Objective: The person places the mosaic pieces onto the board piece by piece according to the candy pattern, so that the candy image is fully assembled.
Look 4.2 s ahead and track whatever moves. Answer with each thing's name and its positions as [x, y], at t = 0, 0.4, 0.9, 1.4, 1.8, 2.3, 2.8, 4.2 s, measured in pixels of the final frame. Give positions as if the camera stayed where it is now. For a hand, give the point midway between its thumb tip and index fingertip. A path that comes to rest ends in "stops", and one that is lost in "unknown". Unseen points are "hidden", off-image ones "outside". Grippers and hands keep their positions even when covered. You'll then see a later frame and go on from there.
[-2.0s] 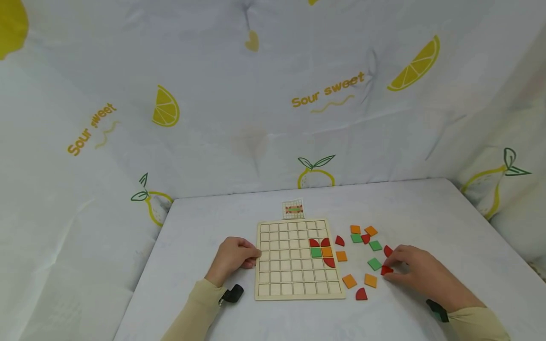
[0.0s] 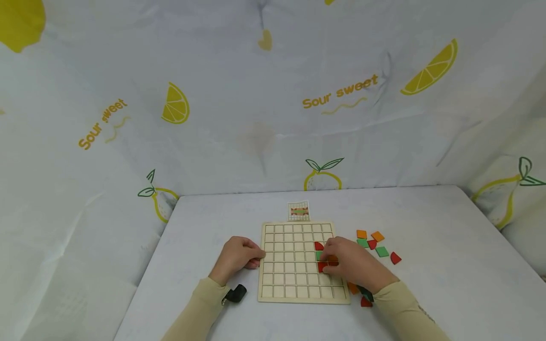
green square tile: [382, 252] [382, 252] [382, 252] [382, 252] [382, 252] [383, 251] [381, 251] [314, 252]
right hand: [329, 271] [329, 271] [329, 270] [356, 249] [389, 247] [392, 251] [391, 252] [321, 254]

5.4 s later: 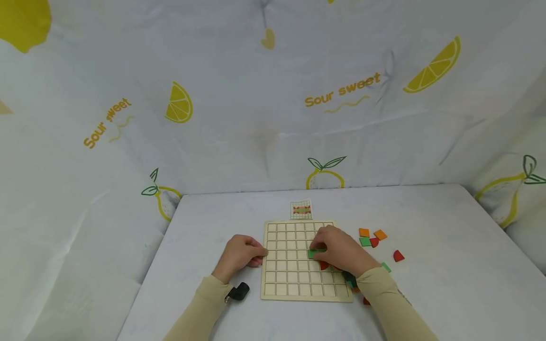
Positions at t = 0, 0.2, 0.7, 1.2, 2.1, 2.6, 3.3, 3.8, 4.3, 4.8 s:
green square tile: [385, 267] [385, 267] [385, 267] [385, 267] [377, 266] [354, 254] [314, 247] [303, 253] stops
right hand: [318, 258] [318, 258] [360, 249] [389, 267] [386, 269] [362, 257] [321, 249] [310, 255] stops

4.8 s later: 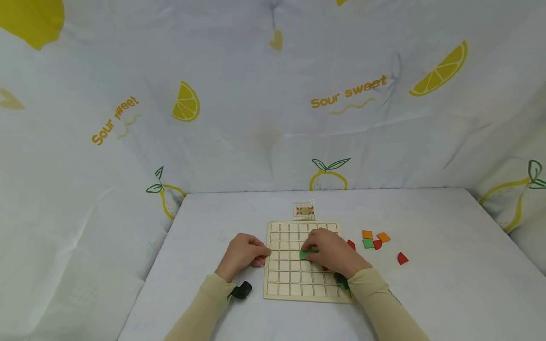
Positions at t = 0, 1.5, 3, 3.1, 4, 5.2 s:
green square tile: [368, 243] [368, 243] [365, 245] [364, 245] [349, 243] [295, 252]
right hand: [312, 257] [374, 247] [373, 249] [373, 249] [355, 245] [302, 254]

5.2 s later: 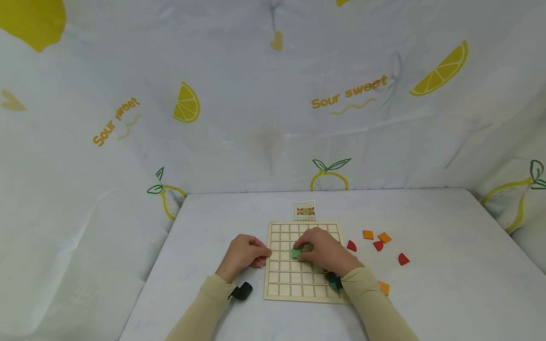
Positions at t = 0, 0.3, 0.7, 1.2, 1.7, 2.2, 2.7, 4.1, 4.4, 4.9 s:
orange square tile: [384, 237] [384, 237] [384, 237] [384, 237] [384, 237] [384, 237] [384, 237] [374, 234] [351, 238] [324, 241]
right hand: [302, 255] [302, 256] [302, 258] [302, 258] [321, 242] [384, 235] [395, 241] [383, 237] [358, 240] [331, 244]

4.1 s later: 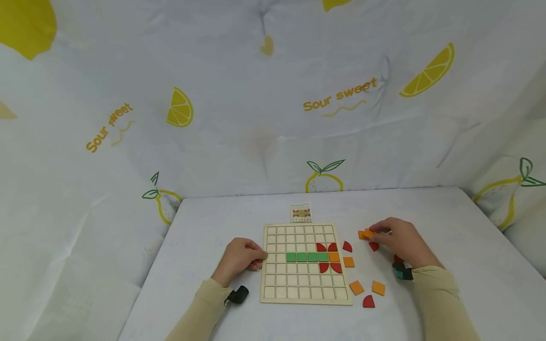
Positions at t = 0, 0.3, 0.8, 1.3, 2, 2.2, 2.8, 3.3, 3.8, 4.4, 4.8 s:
orange square tile: [369, 234] [346, 238] [319, 242] [312, 245] stops
orange square tile: [379, 288] [379, 288] [379, 288] [379, 288] [379, 288] [379, 288] [379, 288] [378, 288] [374, 280] [335, 257] [320, 258]
right hand: [377, 237] [353, 241] [326, 245] [319, 248] [320, 248] [328, 247] [377, 276] [387, 293] [383, 283] [345, 262] [328, 263]

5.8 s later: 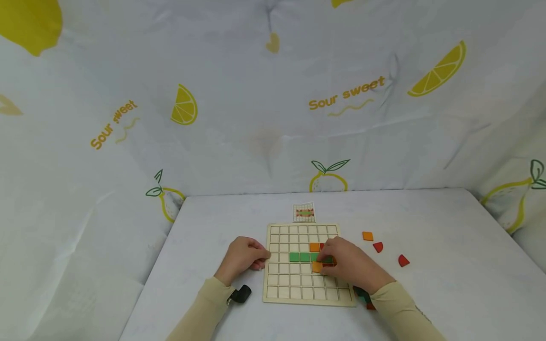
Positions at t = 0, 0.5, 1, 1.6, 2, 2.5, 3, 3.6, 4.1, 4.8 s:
orange square tile: [368, 236] [368, 236] [368, 236] [368, 236] [368, 236] [368, 236] [368, 235] [363, 234] [339, 235] [307, 244]
right hand: [326, 272] [326, 272] [326, 271] [356, 245] [376, 235] [377, 237] [376, 238] [371, 237] [345, 237] [314, 246]

